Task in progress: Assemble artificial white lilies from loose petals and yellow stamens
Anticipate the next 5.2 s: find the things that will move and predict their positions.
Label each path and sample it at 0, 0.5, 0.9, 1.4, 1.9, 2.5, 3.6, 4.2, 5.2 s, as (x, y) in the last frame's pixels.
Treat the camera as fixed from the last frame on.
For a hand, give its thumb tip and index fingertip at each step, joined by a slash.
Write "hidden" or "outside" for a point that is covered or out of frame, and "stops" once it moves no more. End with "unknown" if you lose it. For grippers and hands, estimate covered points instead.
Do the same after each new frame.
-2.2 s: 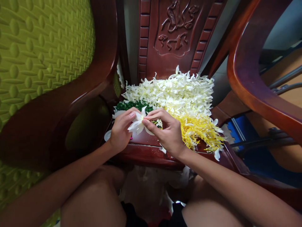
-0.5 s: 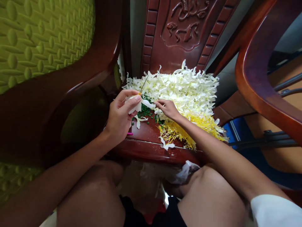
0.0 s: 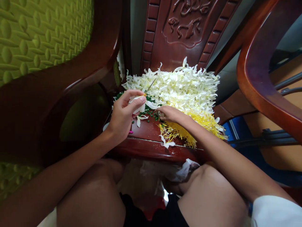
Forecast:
white artificial lily on a stem: (142, 103) (144, 106) (144, 107) (145, 110) (146, 113) (148, 114) (141, 107) (142, 109) (150, 111)
left hand: (148, 98)/(144, 97) (150, 102)/(147, 101) (150, 103)/(147, 102) (151, 105)/(149, 105) (155, 108)/(151, 108) (156, 110)/(152, 111) (148, 102)/(144, 102) (149, 104)/(146, 104) (158, 110)/(155, 110)
right hand: (161, 118)/(154, 114) (159, 113)/(156, 114) (159, 114)/(157, 116) (163, 110)/(158, 110) (162, 105)/(167, 110) (169, 104)/(169, 98) unknown

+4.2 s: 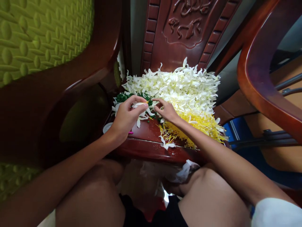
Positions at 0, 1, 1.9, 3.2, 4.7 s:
white artificial lily on a stem: (142, 110) (150, 112) (153, 113) (144, 110) (147, 109)
small green plastic flower part: hidden (171, 101) (160, 110) hidden hidden
left hand: (149, 105)/(146, 105) (158, 111)/(155, 111) (163, 116)/(161, 110) (154, 104)/(151, 107) (154, 108)/(153, 108)
right hand: (155, 107)/(151, 102) (173, 103)/(173, 95) (160, 114)/(162, 110) (183, 90)/(176, 95) (164, 109)/(156, 102)

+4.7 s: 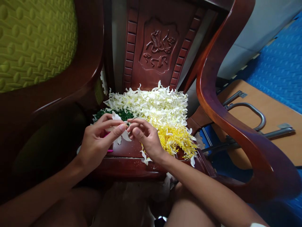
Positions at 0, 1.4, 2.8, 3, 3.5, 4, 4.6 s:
white artificial lily on a stem: (120, 129) (119, 133) (119, 131) (119, 132) (121, 135) (123, 137) (121, 141)
white petal layer: hidden (135, 124) (136, 127) (133, 128) (126, 132) (125, 137) (124, 142)
left hand: (126, 127)/(127, 127) (126, 128)/(126, 129) (123, 130)/(118, 116) (123, 131)/(118, 116) (123, 136)/(120, 115) (118, 128)/(118, 128) (121, 132)/(121, 135)
right hand: (133, 128)/(129, 121) (141, 126)/(143, 123) (137, 132)/(142, 129) (135, 134)/(140, 132) (135, 137)/(135, 127) (131, 141)/(131, 139) (129, 147)/(128, 145)

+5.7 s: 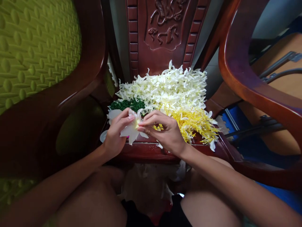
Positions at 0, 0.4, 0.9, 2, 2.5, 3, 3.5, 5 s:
white artificial lily on a stem: (132, 128) (133, 127) (134, 127) (129, 120) (129, 121) (129, 120) (129, 122) (130, 124)
white petal layer: (134, 127) (134, 126) (136, 126) (130, 119) (129, 120) (130, 119) (130, 121) hidden
white petal layer: hidden hidden hidden (176, 78) (141, 113) (142, 111) (143, 116) (133, 122)
left hand: (135, 115)/(132, 124) (138, 115)/(134, 122) (135, 113)/(132, 123) (125, 110)/(126, 117) (127, 113)/(126, 117) (126, 114)/(125, 116) (126, 111)/(126, 118) (120, 104)/(126, 117)
right hand: (138, 131)/(139, 129) (138, 130)/(139, 127) (143, 120)/(145, 119) (179, 84)/(182, 79) (148, 117)/(150, 112) (143, 122)/(150, 108) (142, 128)/(156, 110) (139, 126)/(138, 124)

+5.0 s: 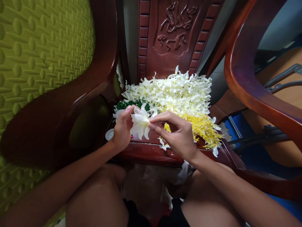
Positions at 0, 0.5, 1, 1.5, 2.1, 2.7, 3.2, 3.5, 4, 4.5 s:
white artificial lily on a stem: (141, 123) (141, 123) (148, 126) (150, 126) (150, 125) (151, 126) stops
left hand: (133, 104)/(136, 117) (134, 103)/(137, 118) (146, 119)/(144, 123) (154, 127)/(146, 124) stops
right hand: (149, 125)/(149, 123) (150, 128)/(150, 124) (154, 117)/(155, 110) (157, 116)/(156, 111) (164, 110)/(165, 104) (157, 121)/(160, 115) (162, 120)/(160, 117) (161, 127)/(161, 119) (168, 121)/(167, 111) (163, 124)/(161, 114)

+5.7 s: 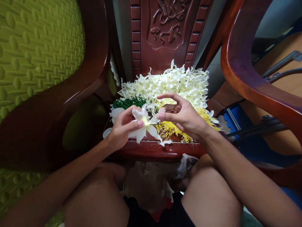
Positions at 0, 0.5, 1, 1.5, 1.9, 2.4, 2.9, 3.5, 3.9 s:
left hand: (146, 122)/(140, 120) (145, 122)/(140, 119) (146, 121)/(140, 120) (145, 120)/(140, 119) (141, 116)/(137, 115) (145, 119)/(140, 119) (146, 120)/(140, 120) (146, 122)/(142, 120) (146, 126)/(143, 124)
right hand: (158, 119)/(158, 99) (160, 114)/(162, 110) (161, 109)/(163, 99) (164, 100)/(155, 102) (166, 98)/(156, 102) (153, 117)/(154, 111) (154, 119)/(153, 110) (156, 120)/(157, 110) (155, 122)/(156, 114)

